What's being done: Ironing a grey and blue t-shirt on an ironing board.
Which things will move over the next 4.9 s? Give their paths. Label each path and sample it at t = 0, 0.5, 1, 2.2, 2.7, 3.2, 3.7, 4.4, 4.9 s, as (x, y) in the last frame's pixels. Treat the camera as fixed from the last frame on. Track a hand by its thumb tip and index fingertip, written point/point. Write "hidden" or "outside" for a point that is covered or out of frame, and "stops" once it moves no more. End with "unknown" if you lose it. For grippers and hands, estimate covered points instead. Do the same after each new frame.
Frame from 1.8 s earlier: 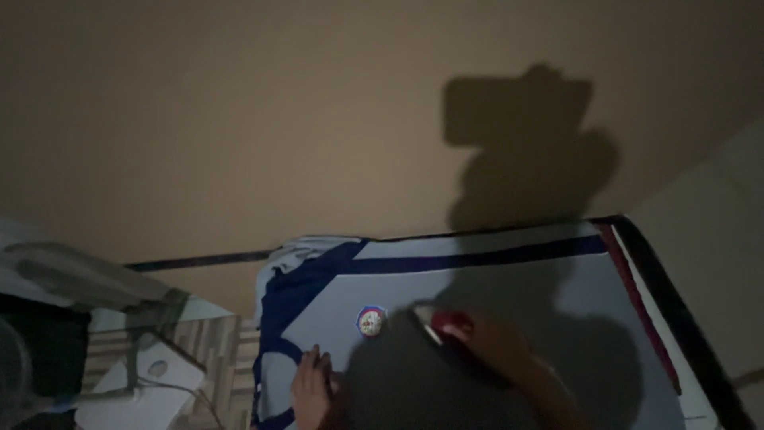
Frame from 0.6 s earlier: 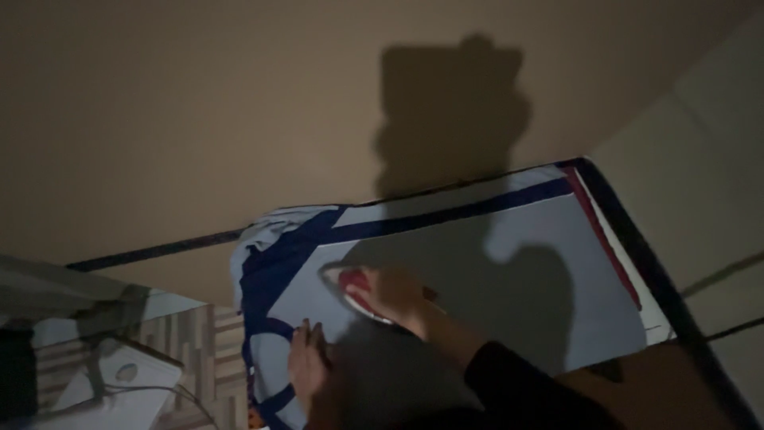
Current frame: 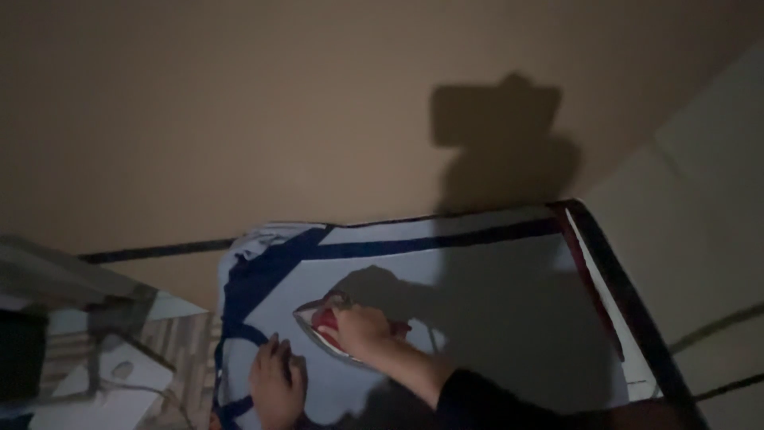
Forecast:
red clothes iron: (344, 328) (462, 343) (564, 295) (496, 300) (455, 304) (420, 342) (376, 325) (349, 317) (367, 335)
left hand: (294, 359)/(285, 340) (344, 352)/(332, 332) (344, 341)/(329, 321) (351, 349)/(336, 327) (345, 344)/(333, 324) (346, 356)/(335, 324) (338, 374)/(328, 346) (318, 372)/(318, 354) (313, 367)/(304, 346)
right hand: (327, 331)/(341, 316) (456, 336)/(463, 337) (565, 273)/(570, 284) (489, 286)/(504, 296) (442, 295)/(456, 299) (417, 348)/(414, 328) (367, 317)/(388, 325) (337, 304)/(353, 307) (358, 338)/(367, 325)

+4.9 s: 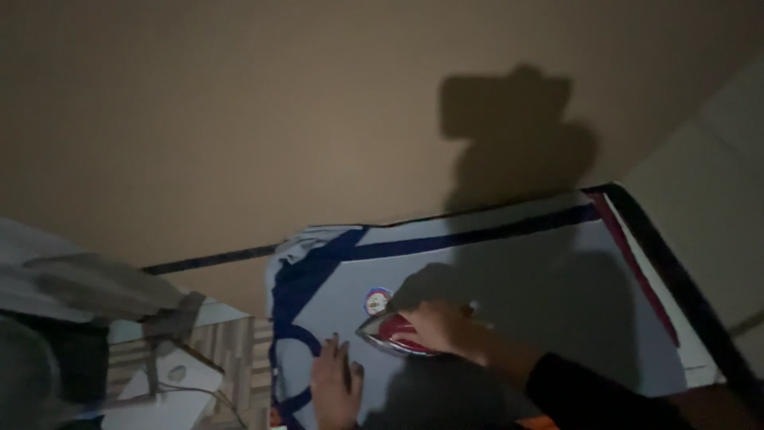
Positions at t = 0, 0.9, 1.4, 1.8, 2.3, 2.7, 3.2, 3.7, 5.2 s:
red clothes iron: (408, 332) (594, 292) (612, 300) (541, 318) (528, 284) (493, 312) (430, 316) (394, 324) (489, 309)
left hand: (355, 366)/(344, 345) (356, 365)/(347, 345) (357, 366)/(348, 344) (354, 366)/(346, 344) (366, 364)/(357, 342) (365, 363)/(356, 341) (373, 369)/(355, 340) (363, 367)/(357, 343) (443, 340)/(431, 314)
right hand: (400, 336)/(407, 322) (589, 270)/(602, 283) (608, 279)/(618, 288) (539, 317)/(540, 310) (522, 266)/(535, 267) (488, 318)/(500, 295) (422, 318)/(432, 306) (383, 330)/(403, 314) (481, 297)/(493, 293)

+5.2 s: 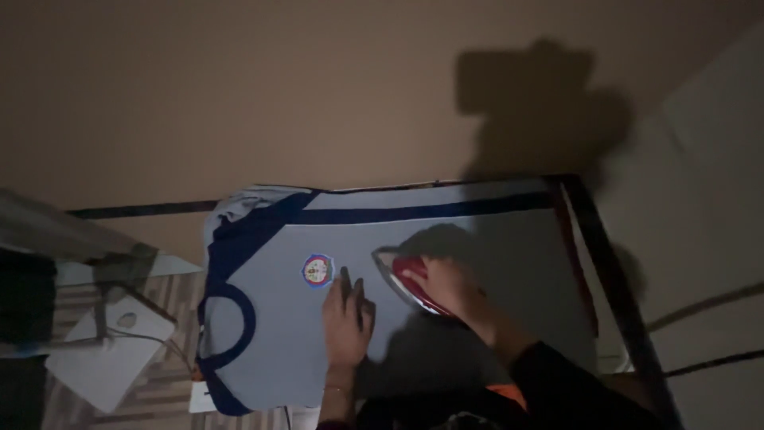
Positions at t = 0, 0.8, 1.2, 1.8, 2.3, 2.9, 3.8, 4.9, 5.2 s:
red clothes iron: (417, 282) (553, 269) (557, 269) (477, 284) (479, 264) (400, 309) (343, 277) (331, 300) (368, 305)
left hand: (366, 309)/(356, 284) (373, 301)/(361, 281) (374, 303)/(362, 281) (375, 307)/(365, 285) (364, 322)/(358, 300) (322, 336)/(324, 317) (308, 344)/(311, 321) (305, 334)/(300, 312) (298, 340)/(298, 323)
right hand: (409, 270)/(424, 267) (561, 248)/(572, 257) (553, 249)/(551, 238) (474, 287)/(482, 290) (475, 248)/(491, 246) (404, 315)/(405, 290) (332, 273)/(361, 271) (319, 305)/(337, 287) (358, 308)/(380, 286)

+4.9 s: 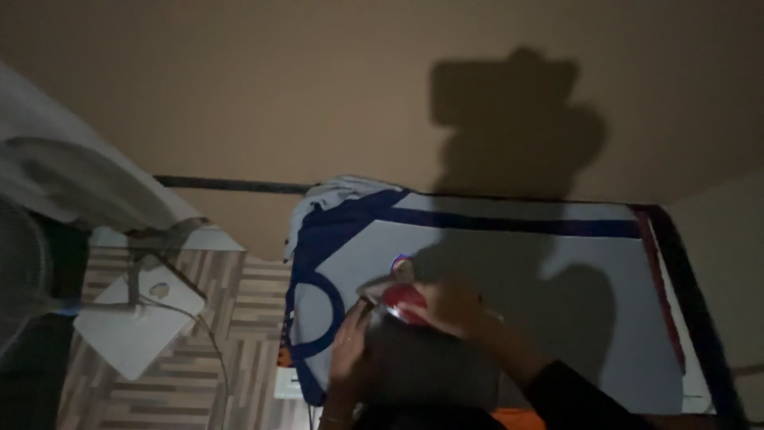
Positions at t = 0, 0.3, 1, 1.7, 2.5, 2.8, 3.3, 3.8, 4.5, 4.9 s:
red clothes iron: (412, 305) (444, 313) (501, 330) (629, 294) (596, 303) (587, 298) (574, 273) (538, 321) (461, 272) (440, 307)
left hand: (370, 334)/(368, 312) (376, 340)/(377, 324) (453, 335)/(450, 305) (454, 321)/(450, 302) (451, 321)/(444, 299) (452, 326)/(447, 304) (461, 333)/(450, 305) (450, 325)/(442, 306) (380, 314)/(368, 286) (378, 323)/(362, 292)
right hand: (403, 308)/(415, 292) (438, 315)/(454, 296) (496, 336)/(501, 324) (635, 270)/(642, 290) (599, 285)/(603, 300) (588, 283)/(596, 298) (576, 254)/(583, 262) (535, 318)/(531, 308) (457, 258)/(474, 260) (435, 313)/(448, 304)

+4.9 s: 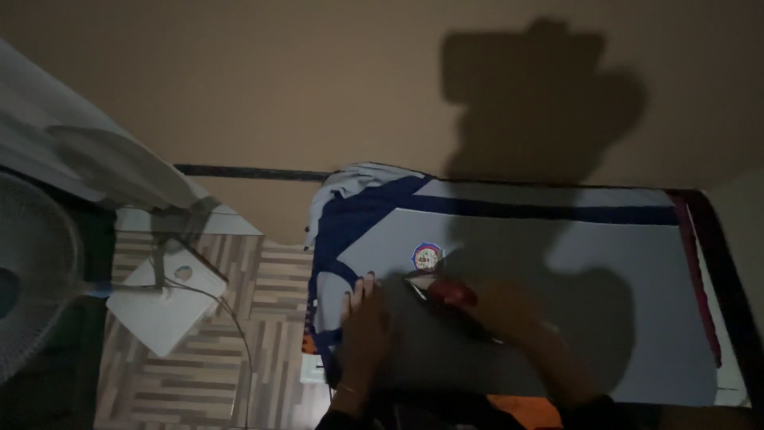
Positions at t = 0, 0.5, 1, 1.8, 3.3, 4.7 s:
red clothes iron: (455, 299) (433, 257) (437, 298) (506, 279) (640, 305) (614, 264)
left hand: (392, 313)/(376, 282) (394, 316)/(376, 285) (396, 317)/(373, 281) (407, 307)/(390, 280) (469, 313)/(452, 287) (459, 320)/(443, 295)
right hand: (450, 304)/(463, 296) (427, 241)/(443, 240) (429, 306)/(439, 295) (505, 268)/(514, 254) (648, 290)/(655, 298) (610, 246)/(611, 234)

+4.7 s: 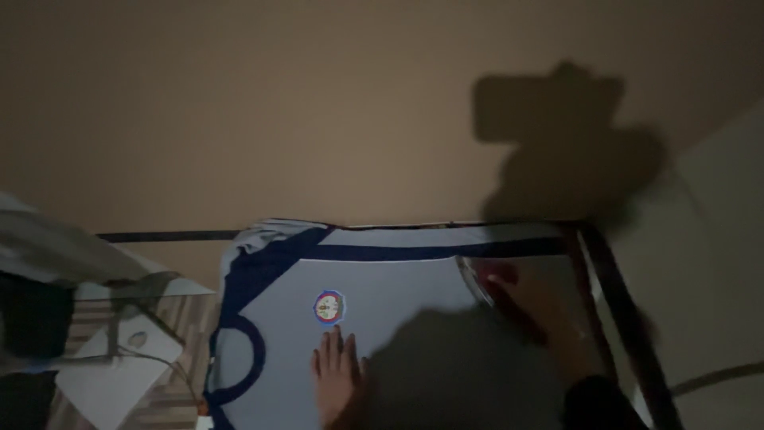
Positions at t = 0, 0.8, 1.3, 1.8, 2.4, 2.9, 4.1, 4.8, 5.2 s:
red clothes iron: (501, 295) (410, 358) (372, 304) (344, 342) (329, 295) (343, 337) (582, 310) (519, 348) (496, 309)
left hand: (361, 360)/(347, 335) (304, 365)/(294, 331) (304, 375)/(298, 347) (298, 368)/(296, 340) (298, 366)/(293, 342) (292, 357)/(293, 336) (358, 349)/(346, 329) (356, 355)/(346, 334) (353, 355)/(343, 334)
right hand: (493, 277)/(501, 264) (402, 362)/(398, 348) (361, 293)/(380, 286) (336, 349)/(346, 332) (320, 284)/(340, 278) (329, 345)/(336, 330) (588, 281)/(602, 298) (516, 345)/(524, 344) (492, 297)/(511, 292)

